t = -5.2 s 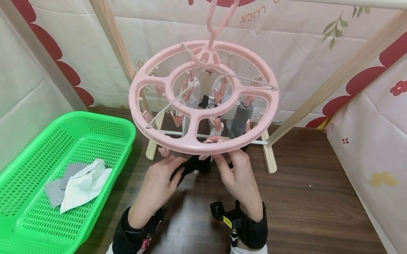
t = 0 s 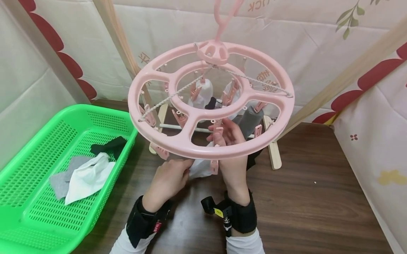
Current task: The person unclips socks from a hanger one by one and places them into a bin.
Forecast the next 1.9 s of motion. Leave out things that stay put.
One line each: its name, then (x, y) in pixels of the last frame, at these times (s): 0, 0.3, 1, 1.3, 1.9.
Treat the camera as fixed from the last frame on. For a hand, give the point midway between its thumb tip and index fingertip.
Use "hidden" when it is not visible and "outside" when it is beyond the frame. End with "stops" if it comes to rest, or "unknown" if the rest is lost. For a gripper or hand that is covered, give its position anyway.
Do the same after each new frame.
white sock: (200, 167) (200, 168) (184, 174) (183, 167) hidden
left hand: (195, 171) (193, 170) (185, 166) (176, 161) unknown

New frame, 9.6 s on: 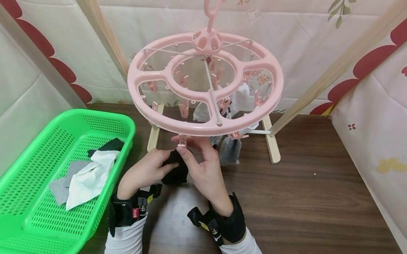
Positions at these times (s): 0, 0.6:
black sock: (176, 169) (157, 160)
left hand: (185, 162) (166, 155)

